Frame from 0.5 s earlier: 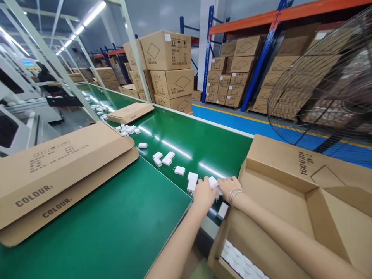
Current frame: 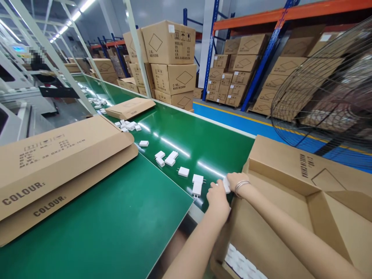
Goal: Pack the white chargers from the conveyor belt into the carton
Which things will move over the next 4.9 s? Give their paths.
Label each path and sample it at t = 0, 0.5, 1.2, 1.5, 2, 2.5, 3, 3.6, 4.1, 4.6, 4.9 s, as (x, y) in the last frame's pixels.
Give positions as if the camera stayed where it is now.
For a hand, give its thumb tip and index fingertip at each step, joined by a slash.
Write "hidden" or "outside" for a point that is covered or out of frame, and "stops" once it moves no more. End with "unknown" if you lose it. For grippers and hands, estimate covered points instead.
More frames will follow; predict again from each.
row of five white chargers: (224, 186) (232, 191) (257, 229) (260, 229) (294, 257) (265, 262) (253, 251) (253, 251) (253, 251) (253, 251) hidden
row of four white chargers: (197, 183) (197, 183) (197, 183) (197, 183) (197, 183) (197, 183) (197, 183) (228, 199) (218, 200) (208, 197) (231, 208)
left hand: (220, 197)/(218, 185) (225, 203)/(221, 190) (253, 241)/(241, 213) (256, 245)/(245, 216) (269, 243)/(281, 230) (251, 257)/(254, 255) (207, 191)/(212, 188) (216, 212)/(213, 201) (205, 193)/(206, 186) (207, 204)/(205, 188) (215, 219)/(217, 203)
right hand: (227, 183)/(229, 180) (239, 200)/(237, 190) (253, 244)/(256, 220) (258, 244)/(259, 219) outside/(286, 259) (274, 269)/(266, 264) (256, 218)/(248, 213) (223, 187)/(226, 181) (217, 208)/(223, 208) (224, 212)/(212, 204) (233, 217)/(225, 200)

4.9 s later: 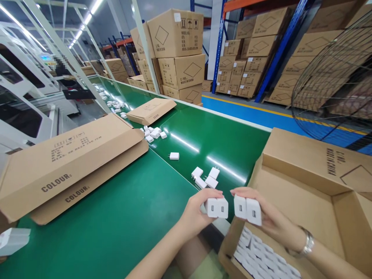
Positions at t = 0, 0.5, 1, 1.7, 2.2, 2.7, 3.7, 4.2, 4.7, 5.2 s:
row of four white chargers: (232, 208) (258, 230) outside hidden hidden hidden hidden hidden hidden hidden
white USB charger: (201, 183) (201, 183) (201, 183) (215, 190) (278, 261) hidden hidden hidden hidden hidden
stack of white chargers: (209, 177) (209, 177) (209, 177) (209, 177) (209, 177) (209, 177) (215, 178) (193, 167) (204, 174) (214, 185)
left hand: (222, 215)/(224, 200) (245, 247)/(245, 211) outside (215, 197)/(223, 199) (248, 243)/(263, 234) (215, 190)/(218, 183) (210, 182)/(211, 174) (185, 162)/(180, 156) (194, 172)/(194, 166) (206, 178)/(203, 170)
right hand: (241, 213)/(232, 196) (274, 241)/(264, 219) outside outside/(313, 264) (285, 257)/(272, 237) unknown

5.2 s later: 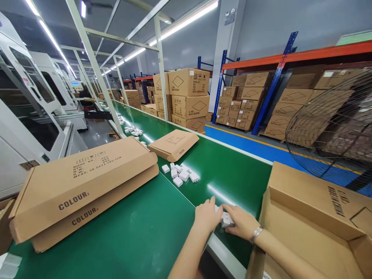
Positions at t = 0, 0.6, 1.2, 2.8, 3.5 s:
stack of white chargers: (224, 218) (220, 215) (288, 274) hidden hidden
handful of white chargers: (187, 175) (187, 175) (187, 175) (187, 175) (204, 188)
left hand: (217, 208)/(214, 199) (213, 213)/(213, 217) (208, 206)/(212, 209) (206, 206)/(211, 210) (187, 193)/(194, 194)
right hand: (227, 230)/(220, 210) (216, 220)/(216, 212) (284, 245)/(264, 260) unknown

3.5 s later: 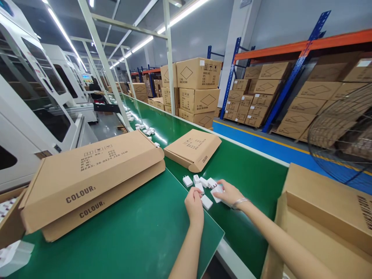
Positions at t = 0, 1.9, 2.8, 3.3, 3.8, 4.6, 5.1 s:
closed flat cardboard box: (192, 150) (192, 150) (192, 150) (192, 150) (192, 150) (223, 164) (224, 159)
stack of four white chargers: hidden (228, 203) (230, 204) (246, 222) (249, 236) (241, 238) outside
left hand: (195, 193)/(202, 194) (225, 229)/(228, 222) (221, 217)/(223, 207) (235, 231)/(232, 216) (242, 243)/(241, 221) (236, 197)/(226, 177) (228, 191)/(228, 173)

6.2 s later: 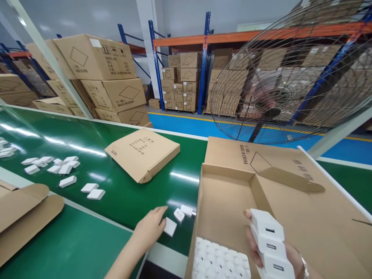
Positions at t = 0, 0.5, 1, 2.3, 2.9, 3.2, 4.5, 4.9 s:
closed flat cardboard box: (143, 153) (145, 154) (153, 153) stops
stack of four white chargers: (270, 246) (287, 255) (259, 265) hidden hidden hidden hidden hidden
stack of five white chargers: (178, 218) (178, 218) (178, 218) (181, 215) (165, 219) (168, 220) (171, 232) (176, 241)
left hand: (164, 219)/(169, 210) (133, 176)/(137, 174) (172, 212)/(175, 202) (175, 227)/(176, 216) (128, 213)/(133, 196) (119, 211)/(128, 202) (162, 242)/(164, 241) (159, 238)/(161, 241)
right hand: (279, 236)/(246, 219) (295, 228)/(261, 221) (257, 271)/(244, 248) (181, 207)/(184, 202) (169, 209)/(170, 209) (184, 223)/(167, 207) (171, 242)/(168, 230) (174, 227)/(176, 227)

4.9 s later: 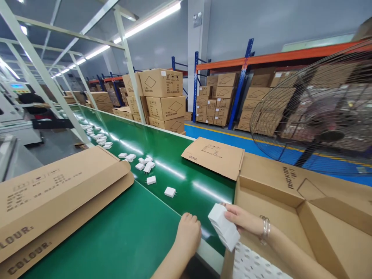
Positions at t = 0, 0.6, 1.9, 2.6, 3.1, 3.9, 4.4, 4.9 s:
stack of five white chargers: (224, 226) (260, 273) (267, 237) (254, 241) hidden hidden hidden hidden
pair of white chargers: (161, 186) (161, 186) (161, 186) (161, 186) (161, 186) (152, 202) (163, 209) (219, 225)
left hand: (199, 228)/(199, 231) (196, 227)/(199, 232) (198, 228)/(198, 232) (199, 229)/(200, 231) (201, 228)/(200, 231) (205, 230)/(206, 221) (203, 231)/(200, 231) (200, 228)/(200, 231)
right hand: (222, 214)/(217, 220) (256, 247)/(238, 267) (262, 232)/(258, 224) (250, 235)/(246, 232) (229, 218)/(228, 208) (170, 198)/(169, 197) (191, 197)/(191, 195) unknown

